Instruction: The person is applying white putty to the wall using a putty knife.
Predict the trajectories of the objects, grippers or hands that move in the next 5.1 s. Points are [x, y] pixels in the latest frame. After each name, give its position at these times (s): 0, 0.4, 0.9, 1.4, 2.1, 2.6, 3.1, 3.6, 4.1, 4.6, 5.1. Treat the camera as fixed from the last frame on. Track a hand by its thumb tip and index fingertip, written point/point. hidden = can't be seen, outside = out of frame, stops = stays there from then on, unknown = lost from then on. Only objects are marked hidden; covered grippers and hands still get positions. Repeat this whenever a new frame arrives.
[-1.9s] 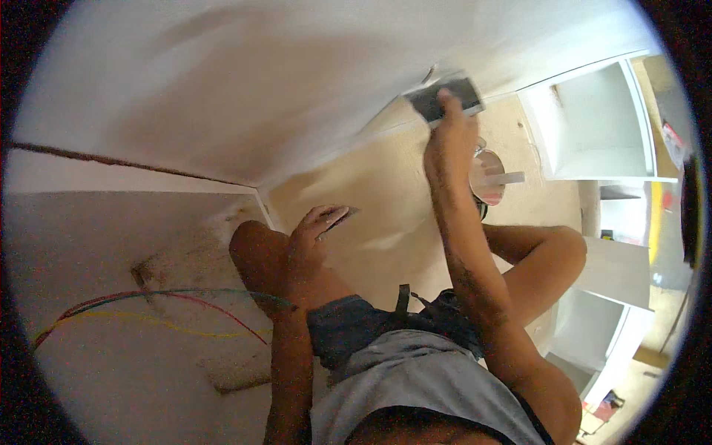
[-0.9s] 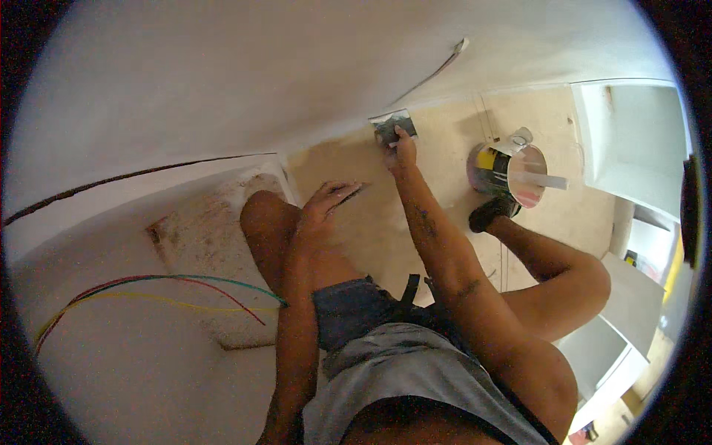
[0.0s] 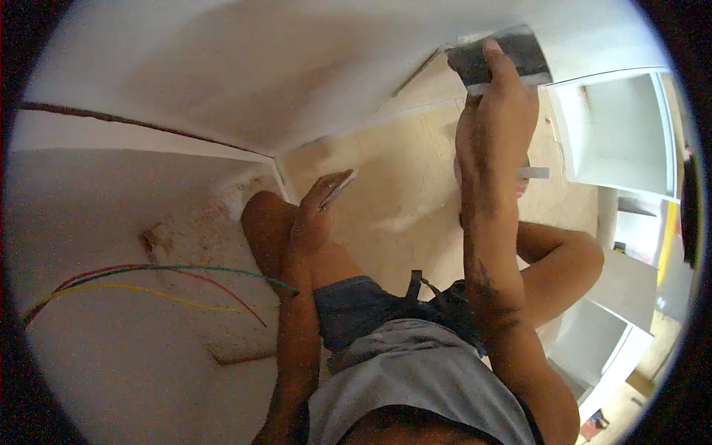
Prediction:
wide metal putty knife: [498, 61] [517, 172] [461, 150] [400, 156] [369, 136] [439, 79] [495, 96] [362, 135] [364, 125] [438, 44] [448, 248]
wide metal putty knife: [338, 189] [386, 177] [379, 157] [352, 207] [351, 199] [338, 200] [336, 195] [331, 184] [322, 185] [291, 190] [369, 178]
left hand: [335, 200]/[348, 177] [346, 160]/[361, 157] [389, 173]/[359, 116] [346, 234]/[365, 204] [344, 218]/[360, 190] [331, 220]/[352, 190] [331, 210]/[348, 187] [329, 200]/[343, 175] [322, 204]/[335, 173] [296, 200]/[300, 167] [331, 162]/[346, 149]
right hand: [499, 53]/[475, 53] [495, 188]/[512, 145] [477, 166]/[462, 142] [411, 160]/[401, 152] [367, 135]/[368, 135] [431, 77]/[439, 69] [479, 112]/[486, 98] [363, 135]/[361, 135] [361, 121]/[363, 118] [441, 29]/[427, 33] [428, 260]/[436, 227]

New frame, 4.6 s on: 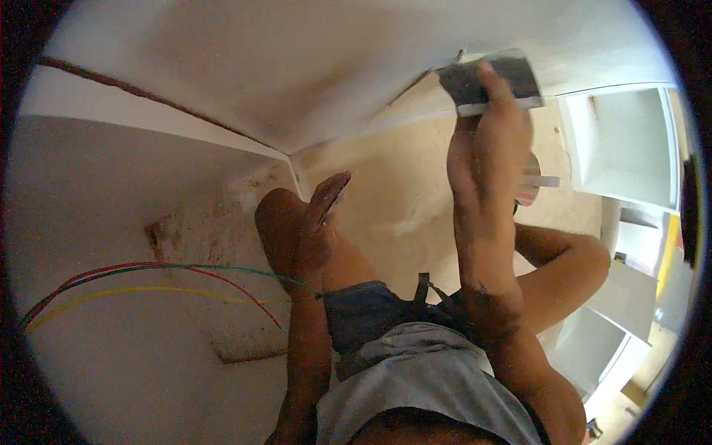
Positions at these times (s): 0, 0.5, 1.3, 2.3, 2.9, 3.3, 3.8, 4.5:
wide metal putty knife: [489, 82] [503, 263] [451, 194] [383, 139] [492, 82] [460, 267] [444, 191] [364, 148]
wide metal putty knife: [333, 199] [416, 194] [377, 224] [348, 205] [326, 203] [402, 201] [414, 207] [338, 218]
left hand: [337, 209]/[343, 178] [384, 178]/[394, 166] [364, 246]/[389, 232] [338, 222]/[353, 199] [326, 216]/[320, 191] [376, 195]/[397, 182] [395, 247]/[414, 220] [330, 239]/[341, 219]
right hand: [495, 70]/[480, 70] [484, 271]/[500, 248] [466, 192]/[446, 179] [384, 134]/[385, 130] [474, 80]/[480, 64] [446, 289]/[459, 265] [456, 204]/[434, 193] [367, 146]/[361, 148]

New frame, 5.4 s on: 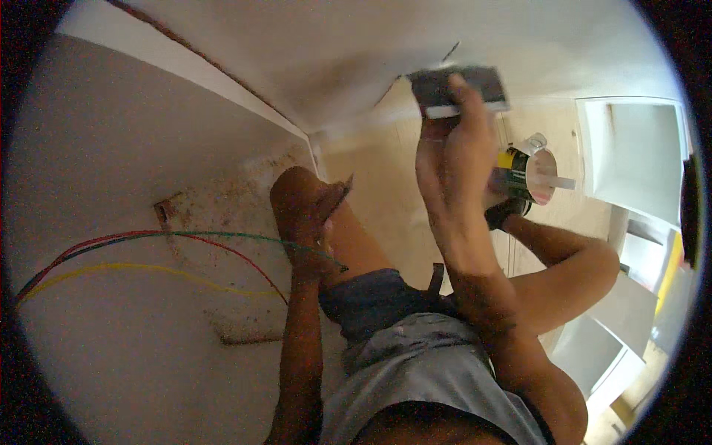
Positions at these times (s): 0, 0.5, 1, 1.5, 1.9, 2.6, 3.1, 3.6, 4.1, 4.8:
wide metal putty knife: [457, 90] [507, 127] [481, 233] [474, 186] [446, 176] [374, 135] [387, 118] [454, 54] [397, 148] [379, 130]
wide metal putty knife: [337, 200] [396, 180] [426, 189] [414, 177] [379, 216] [348, 207] [339, 206] [334, 209] [341, 208] [335, 204]
left hand: [334, 217]/[339, 196] [378, 187]/[346, 161] [413, 184]/[400, 159] [418, 197]/[401, 160] [367, 238]/[392, 221] [339, 225]/[355, 207] [338, 234]/[343, 209] [328, 232]/[341, 209] [336, 226]/[347, 209] [333, 225]/[340, 205]
right hand: [461, 91]/[461, 86] [491, 157]/[518, 114] [472, 230]/[472, 213] [503, 191]/[489, 182] [463, 187]/[447, 178] [376, 133]/[371, 132] [386, 112]/[388, 107] [404, 41]/[459, 22] [414, 146]/[406, 140] [384, 124]/[381, 120]

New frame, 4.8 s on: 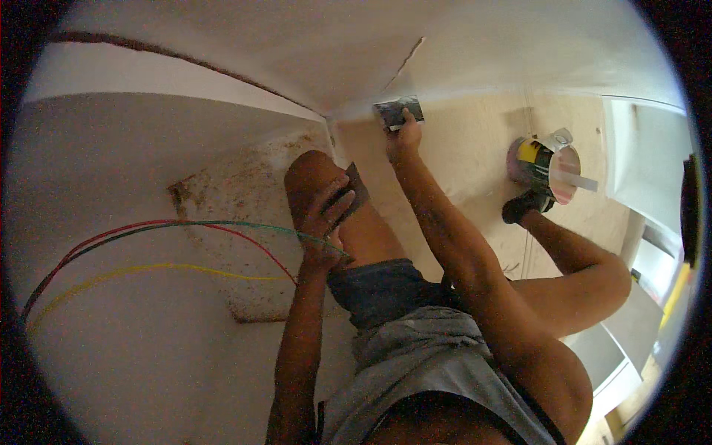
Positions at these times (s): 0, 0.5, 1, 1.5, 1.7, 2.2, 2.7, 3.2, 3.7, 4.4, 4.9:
wide metal putty knife: [398, 113] [447, 80] [573, 214] [616, 101] [434, 44] [428, 144] [560, 118] [388, 97] [428, 153] [502, 186] [574, 225]
wide metal putty knife: [347, 194] [344, 195] [383, 203] [388, 227] [365, 229] [370, 206] [383, 224] [366, 206] [375, 186] [485, 244] [546, 285]
left hand: [344, 215]/[353, 195] [339, 207]/[349, 192] [342, 205]/[364, 187] [322, 223]/[343, 203] [315, 230]/[330, 209] [326, 203]/[343, 183] [362, 236]/[362, 214] [344, 205]/[339, 170] [345, 182]/[353, 169] [470, 227]/[469, 210] [533, 273]/[532, 259]
right hand: [403, 107]/[400, 104] [450, 73]/[445, 64] [563, 248]/[583, 198] [591, 131]/[637, 71] [423, 74]/[388, 20] [438, 167]/[427, 137] [547, 129]/[569, 83] [387, 110]/[369, 97] [428, 177]/[428, 143] [493, 222]/[508, 202] [563, 248]/[552, 232]

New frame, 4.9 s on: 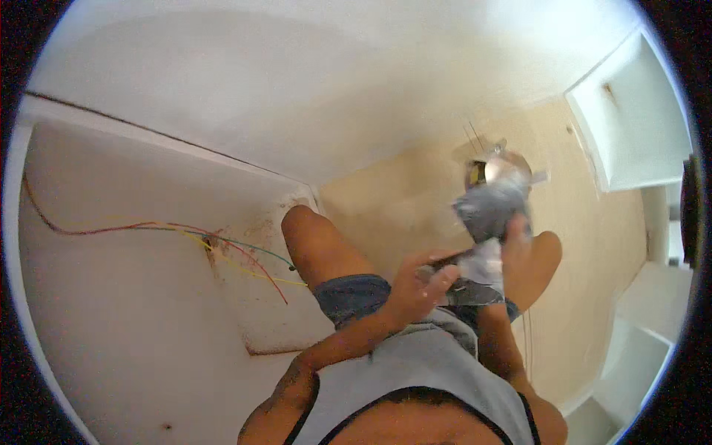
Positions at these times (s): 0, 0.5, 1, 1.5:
wide metal putty knife: [492, 208] [505, 202] [447, 278] [458, 239]
wide metal putty knife: [469, 275] [451, 272] [400, 223] [395, 222]
left hand: [441, 263]/[444, 252] [436, 260]/[457, 251] [379, 213]/[381, 203] [388, 241]/[377, 205]
right hand: [485, 235]/[470, 225] [521, 207]/[499, 192] [453, 271]/[457, 236] [476, 239]/[469, 220]

